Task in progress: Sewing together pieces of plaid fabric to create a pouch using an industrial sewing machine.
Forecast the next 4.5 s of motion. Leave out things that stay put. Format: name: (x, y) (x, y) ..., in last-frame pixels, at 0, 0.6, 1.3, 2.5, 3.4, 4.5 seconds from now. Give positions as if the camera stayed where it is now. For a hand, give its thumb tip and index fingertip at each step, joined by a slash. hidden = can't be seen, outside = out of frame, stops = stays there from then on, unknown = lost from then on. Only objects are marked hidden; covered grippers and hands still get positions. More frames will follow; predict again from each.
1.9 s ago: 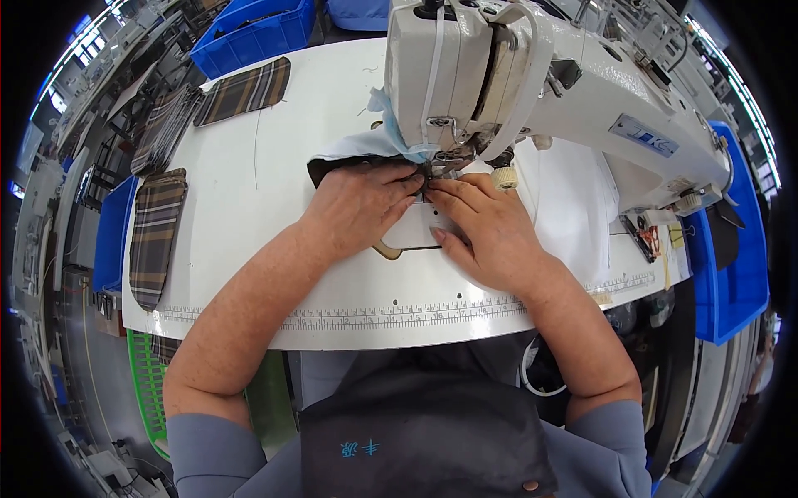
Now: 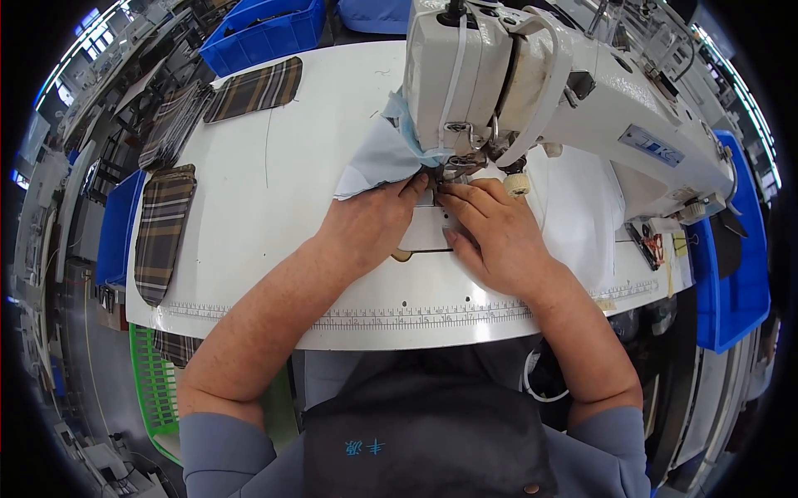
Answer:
sewn plaid pouch panel: (384, 164) (380, 158) (375, 166) (382, 313) (405, 336) (405, 328)
left hand: (400, 202)/(416, 177) (400, 220)/(372, 180) (374, 213)/(392, 198) (421, 385)/(425, 342) (328, 272)/(326, 282) (346, 267)/(354, 278)
right hand: (458, 234)/(448, 197) (455, 231)/(449, 196) (448, 221)/(441, 194) (439, 291)/(446, 246) (478, 286)/(486, 300) (457, 286)/(455, 288)

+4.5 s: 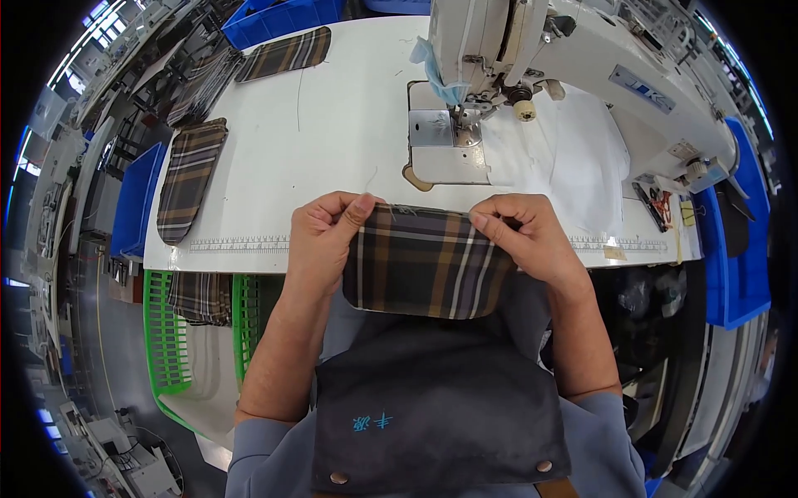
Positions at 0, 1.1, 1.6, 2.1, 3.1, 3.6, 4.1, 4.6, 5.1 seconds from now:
sewn plaid pouch panel: (424, 261) (418, 249) (416, 248) (413, 241) (348, 229) (269, 34) (284, 54) stops
left hand: (371, 194)/(378, 208) (419, 266)/(403, 193) (385, 269)/(345, 186) (356, 258)/(305, 198) (315, 250)/(331, 222) (259, 42)/(270, 28) (328, 83)/(332, 64) (514, 246)/(531, 220) (569, 227)/(597, 202)
right hand: (475, 218)/(473, 223) (460, 263)/(460, 214) (482, 269)/(492, 213) unknown

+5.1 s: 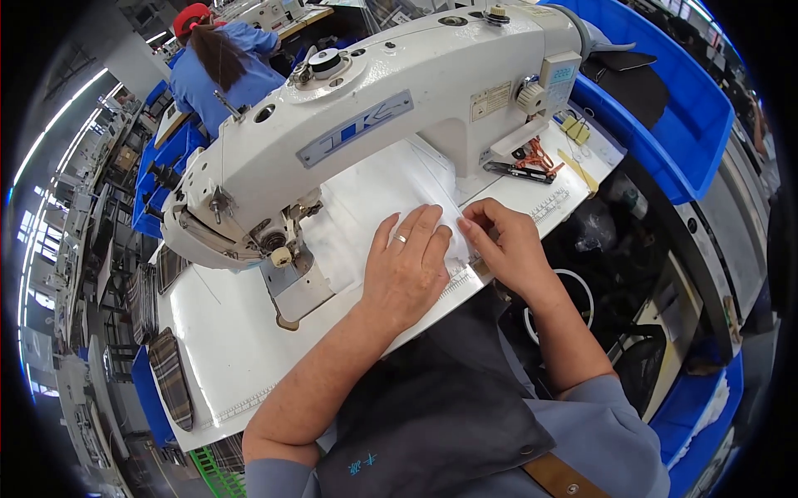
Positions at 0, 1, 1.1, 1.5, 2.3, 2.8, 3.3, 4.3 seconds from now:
white lining piece: (418, 199) (300, 359) (271, 370) (317, 342) (319, 351) (365, 372) (376, 370) (376, 365)
plaid fabric piece: (172, 377) (172, 377) (172, 377) (169, 377) (162, 384) (280, 354) (268, 363) (164, 387)
plaid fabric piece: hidden hidden hidden hidden hidden hidden (320, 310) (326, 365)
left hand: (440, 264)/(445, 228) (345, 418)/(320, 401) (279, 399)/(254, 383) (199, 396)/(191, 391) (166, 393)/(166, 395) (351, 370)/(341, 391) (316, 378)/(316, 380) (147, 346)/(131, 339)
right hand: (464, 224)/(471, 216) (327, 357)/(299, 351) (312, 378)/(281, 378) (333, 320)/(319, 310) (332, 323)/(323, 309) (317, 322)/(331, 323) (313, 330)/(345, 327) (323, 325)/(318, 295)

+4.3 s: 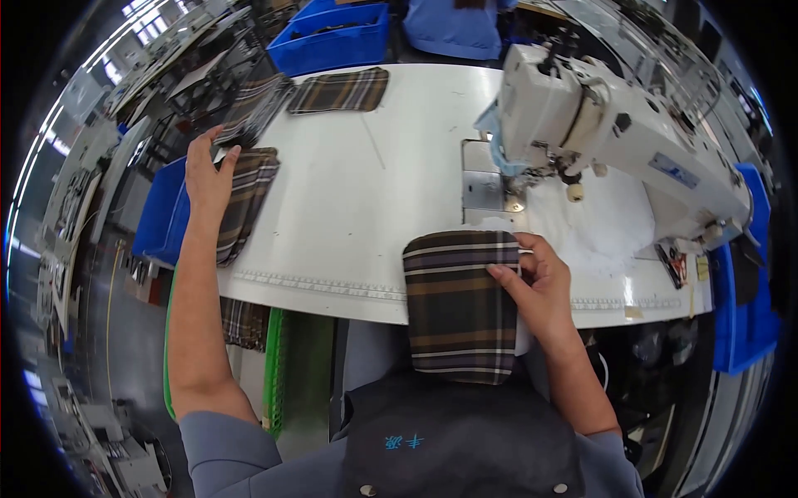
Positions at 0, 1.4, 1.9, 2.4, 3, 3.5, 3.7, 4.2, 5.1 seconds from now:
white lining piece: (524, 334) hidden hidden hidden hidden hidden (496, 332) (495, 300) (487, 298)
plaid fabric piece: (460, 304) (495, 298) (495, 299) (488, 295) (487, 296) (467, 289) (446, 282) (453, 258) (451, 252)
left hand: (235, 148)/(223, 129) (485, 265)/(477, 251) (482, 264)/(474, 255) (474, 249)/(469, 245) (471, 249)/(470, 244) (469, 225)/(463, 223) (477, 211)/(467, 206) (484, 191)/(476, 175) (492, 189)/(499, 167)
right hand: (493, 266)/(505, 238) (521, 294)/(531, 291) (514, 291)/(527, 288) (514, 283)/(525, 284) (512, 286)/(522, 290) (499, 276)/(510, 265) (502, 279)/(495, 261) (518, 248)/(507, 232) (517, 249)/(507, 235)

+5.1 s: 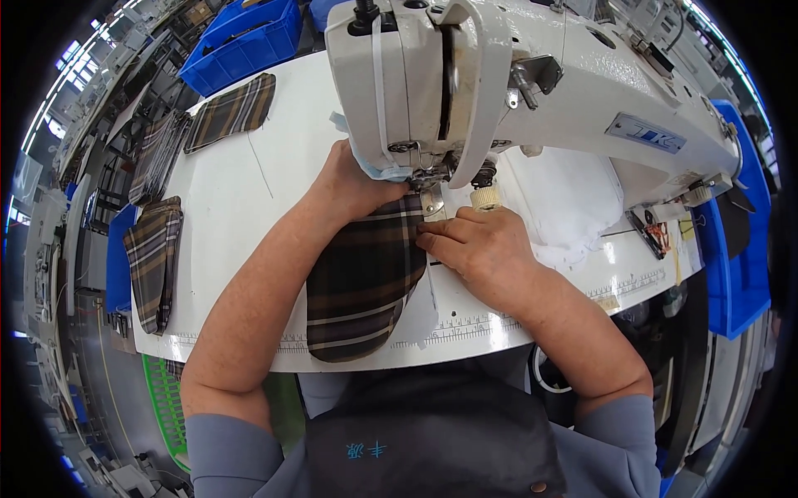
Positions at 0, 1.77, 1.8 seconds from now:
plaid fabric piece: (365, 274) (373, 249) (374, 249)
left hand: (404, 185)/(409, 156) (408, 335)/(416, 326) (408, 334)/(415, 325)
right hand: (443, 255)/(427, 241) (445, 345)/(445, 329) (443, 341)/(446, 328)

